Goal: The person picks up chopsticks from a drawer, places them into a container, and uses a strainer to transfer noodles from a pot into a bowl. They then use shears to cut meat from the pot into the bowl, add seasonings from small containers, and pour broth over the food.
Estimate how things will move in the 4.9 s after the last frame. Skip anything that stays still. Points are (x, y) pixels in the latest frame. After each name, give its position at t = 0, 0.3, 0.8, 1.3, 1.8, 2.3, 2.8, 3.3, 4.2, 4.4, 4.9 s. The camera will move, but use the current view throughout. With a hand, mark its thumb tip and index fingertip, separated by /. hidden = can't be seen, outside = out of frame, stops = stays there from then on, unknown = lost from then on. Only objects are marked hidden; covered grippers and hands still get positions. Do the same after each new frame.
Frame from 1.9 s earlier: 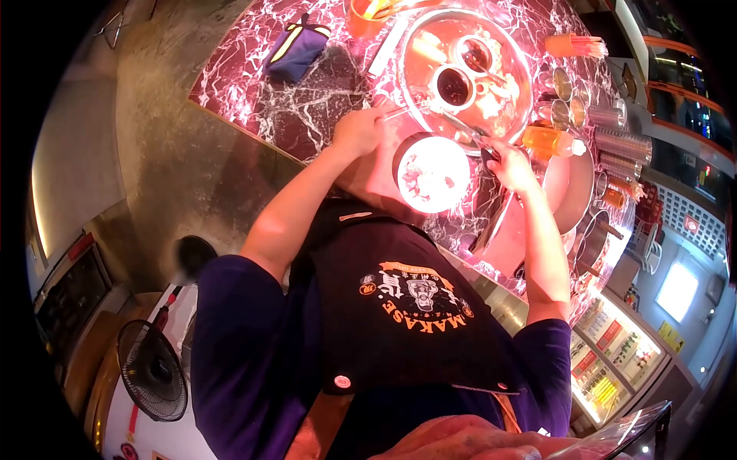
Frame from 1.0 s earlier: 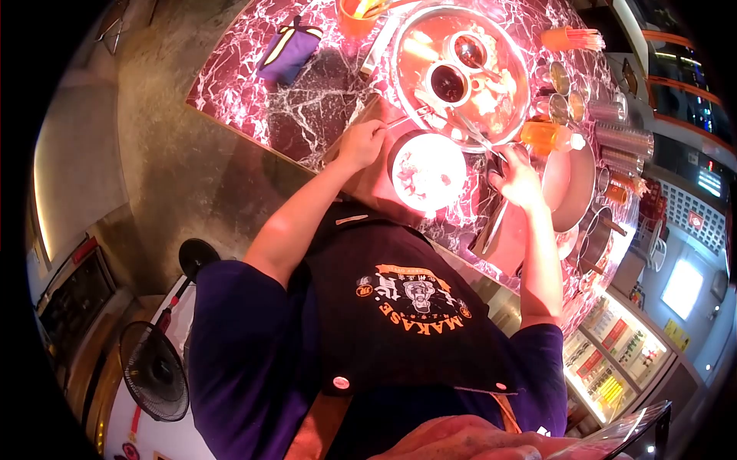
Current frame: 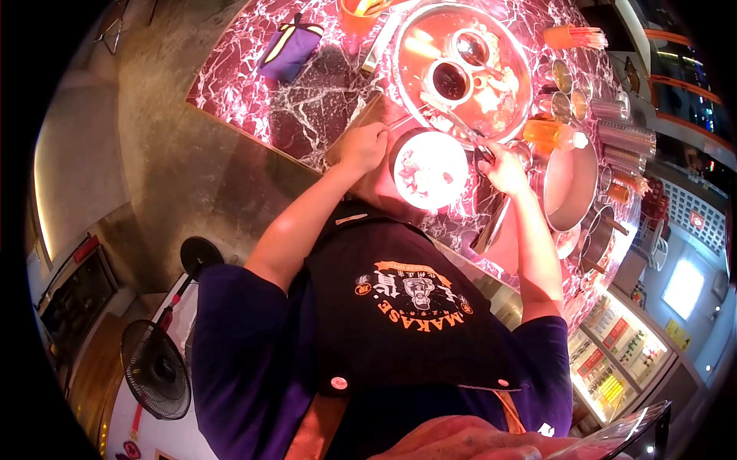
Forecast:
black-handled kitchen shears: (466, 131) (465, 131) (478, 132) (479, 138) (473, 209) (470, 213) (479, 215) (476, 204) (528, 129) (526, 133) (525, 135)
thin two-pronged metal fork: (402, 121) (406, 120) (406, 122) (412, 109) (401, 179) (394, 183) (399, 187) (414, 176) (477, 108) (490, 101) (508, 97)
left hand: (386, 132)/(386, 129) (392, 130)/(390, 130) (390, 134)/(392, 133) (390, 126)/(397, 128) (380, 181)/(386, 187) (376, 191)/(380, 196) (379, 189)/(382, 193) (389, 170)/(385, 169) (459, 109)/(456, 106) (481, 100)/(478, 98) (498, 99)/(496, 97)
right hand: (481, 165)/(481, 140) (479, 164)/(480, 138) (494, 167)/(493, 137) (495, 175)/(493, 147) (490, 243)/(488, 219) (490, 248)/(487, 223) (492, 247)/(490, 221) (489, 236)/(487, 212) (530, 149)/(533, 142) (525, 149)/(525, 143) (526, 153)/(528, 144)

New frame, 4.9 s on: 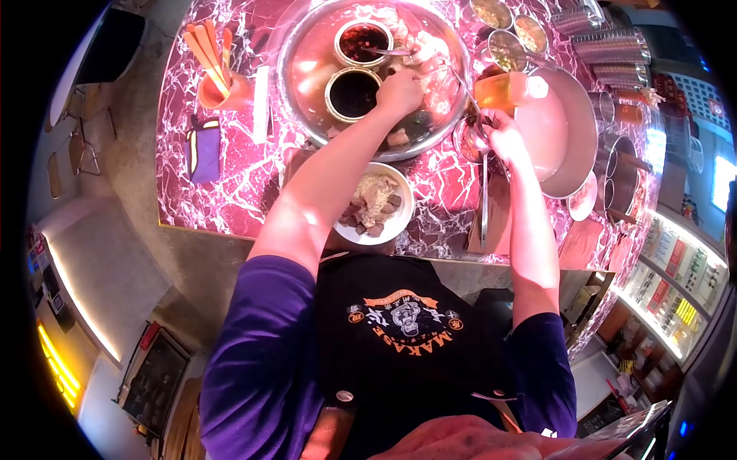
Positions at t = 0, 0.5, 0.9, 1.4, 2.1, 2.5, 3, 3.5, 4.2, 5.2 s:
black-handled kitchen shears: (473, 106) (467, 104) (468, 99) (469, 95) (430, 237) (416, 245) (423, 239) (460, 182) (477, 116) (434, 117)
thin two-pronged metal fork: (428, 74) (420, 77) (423, 76) (423, 76) (349, 210) (344, 223) (338, 235) (336, 183) (389, 124) (344, 103)
left hand: (415, 83)/(416, 80) (408, 84)/(410, 81) (411, 85)/(413, 81) (411, 86)/(416, 84) (326, 225)/(335, 218) (325, 238)/(333, 235) (323, 246)/(333, 248) (321, 198)/(324, 192) (367, 132)/(372, 129) (321, 118)/(326, 113)
right hand: (482, 127)/(482, 114) (473, 139)/(487, 118) (471, 133)/(482, 112) (469, 125)/(478, 105) (449, 273)/(451, 244) (440, 277)/(435, 254) (442, 270)/(440, 250) (472, 220)/(480, 196) (497, 141)/(493, 123) (443, 141)/(447, 120)

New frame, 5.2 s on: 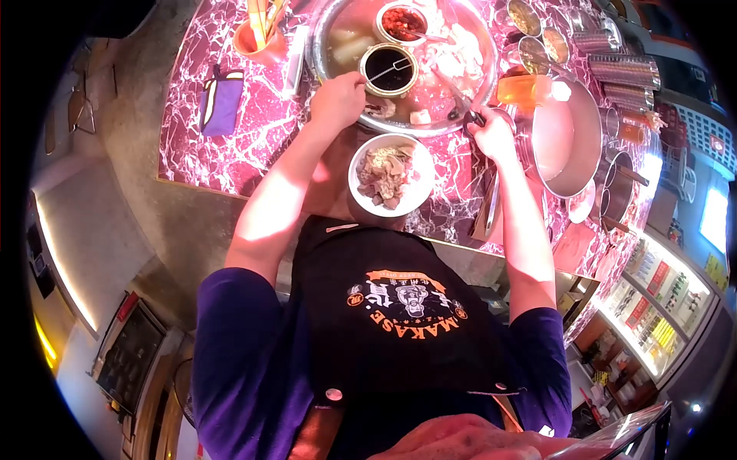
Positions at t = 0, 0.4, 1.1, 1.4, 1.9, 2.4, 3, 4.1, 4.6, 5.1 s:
black-handled kitchen shears: (463, 102) (467, 98) (488, 114) (466, 115) (500, 106) (473, 107) (487, 128) (439, 218) (441, 216) (442, 222)
thin two-pronged metal fork: (385, 72) (412, 44) (422, 41) (428, 49) (438, 61) (443, 70) (431, 72) (362, 189) (360, 186) (350, 191)
left hand: (361, 83)/(363, 79) (385, 55)/(383, 55) (395, 50)/(393, 50) (418, 66)/(416, 66) (420, 69)/(422, 68) (422, 78)/(425, 78) (411, 80)/(415, 80) (343, 197)/(350, 192) (339, 197)/(342, 191) (328, 198)/(330, 193)
right hand: (469, 125)/(474, 107) (471, 122)/(478, 104) (493, 125)/(501, 112) (477, 138)/(480, 121) (509, 149)/(515, 126) (469, 126)/(483, 114) (486, 172)/(501, 148) (460, 261)/(462, 229) (457, 259)/(463, 227) (462, 258)/(458, 234)

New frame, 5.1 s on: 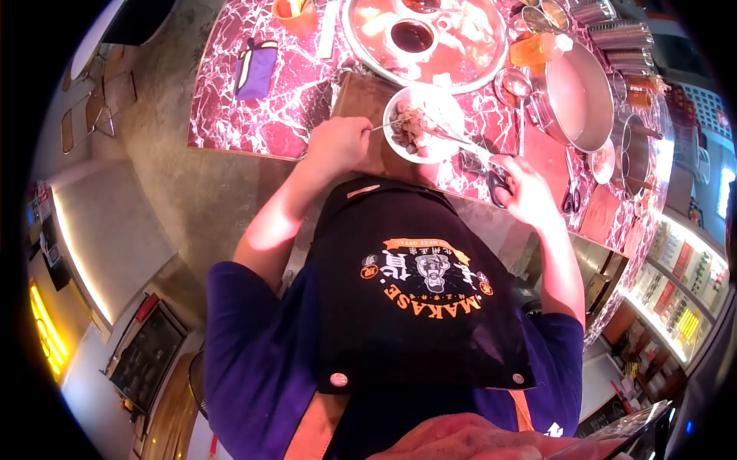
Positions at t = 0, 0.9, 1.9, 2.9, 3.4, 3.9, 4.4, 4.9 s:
black-handled kitchen shears: (478, 151) (493, 85) (484, 96) (489, 91) (484, 86) (478, 84) (495, 120) (485, 161)
thin two-pronged metal fork: (387, 125) (426, 62) (428, 76) (431, 77) (433, 76) (428, 69) (418, 99) (411, 129)
left hand: (367, 131)/(367, 129) (406, 65)/(404, 64) (405, 77)/(405, 77) (413, 81)/(415, 82) (416, 82)/(418, 82) (411, 75)/(416, 75) (401, 103)/(409, 102) (387, 144)/(390, 141)
right hand: (502, 186)/(495, 161) (509, 106)/(510, 93) (508, 124)/(503, 103) (516, 116)/(509, 100) (507, 105)/(500, 89) (494, 110)/(494, 90) (512, 157)/(516, 126) (503, 201)/(504, 173)

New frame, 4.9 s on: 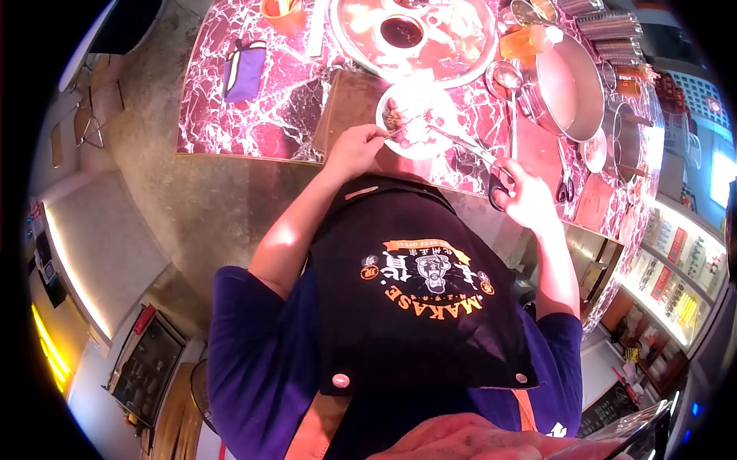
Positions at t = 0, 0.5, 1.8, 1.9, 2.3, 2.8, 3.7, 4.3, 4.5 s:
white bowl: (417, 118) (417, 118) (418, 119) (418, 118) (458, 55) (488, 17) outside (488, 1) (487, 3)
black-handled kitchen shears: (480, 154) (457, 156) (461, 135) (453, 125) stops
thin two-pronged metal fork: (404, 124) (398, 137) (369, 97) stops
small metal seasoning spoon: hidden hidden hidden hidden (531, 16) (534, 20) outside (552, 9) (558, 3)
left hand: (381, 140)/(384, 138) (376, 150)/(378, 147) (393, 143)/(393, 121) (393, 141)/(395, 118) (430, 70)/(434, 55) (471, 25)/(468, 14) (473, 2)/outside (475, 8)/(471, 1) (472, 10)/(467, 4)
right hand: (500, 193)/(500, 165) (474, 192)/(475, 167) (478, 139)/(477, 130) (523, 106)/(522, 103) (542, 25)/(546, 16) (544, 28)/(542, 23) outside (560, 17)/(563, 17) (570, 13)/(570, 11)

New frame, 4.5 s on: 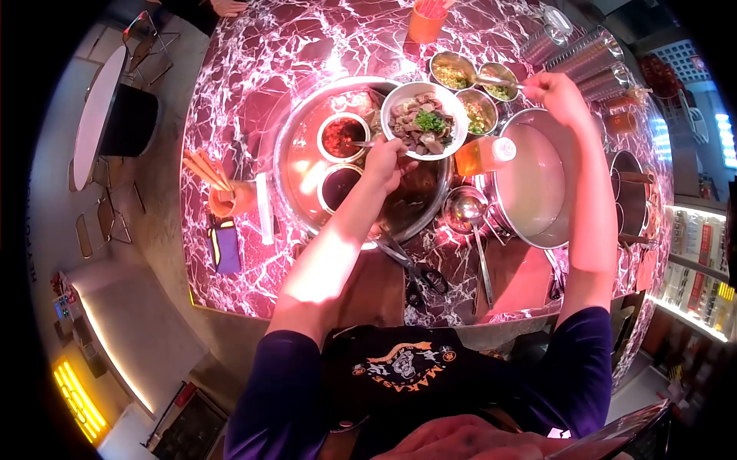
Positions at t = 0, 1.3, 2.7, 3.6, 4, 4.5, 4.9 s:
white bowl: (424, 121) (363, 277) (363, 277) (362, 278) (364, 276) (363, 273) (343, 251)
squeeze bottle of amber liquid: (483, 155) (450, 272) (478, 158) stops
steel ladle: (477, 235) (477, 235) (477, 235) (373, 178) (375, 187) (392, 200) (388, 218)
left hand: (404, 145)/(400, 135) (320, 315)/(322, 295) (287, 342)/(286, 334) (339, 311)/(335, 284) (342, 310)/(339, 283) (340, 304)/(338, 281) (324, 284)/(324, 265)
right hand: (524, 94)/(525, 88) (458, 254)/(449, 241) (484, 195)/(505, 190) (359, 214)/(352, 214) (359, 198)/(362, 199) (405, 208)/(394, 204) (424, 244)/(410, 236)

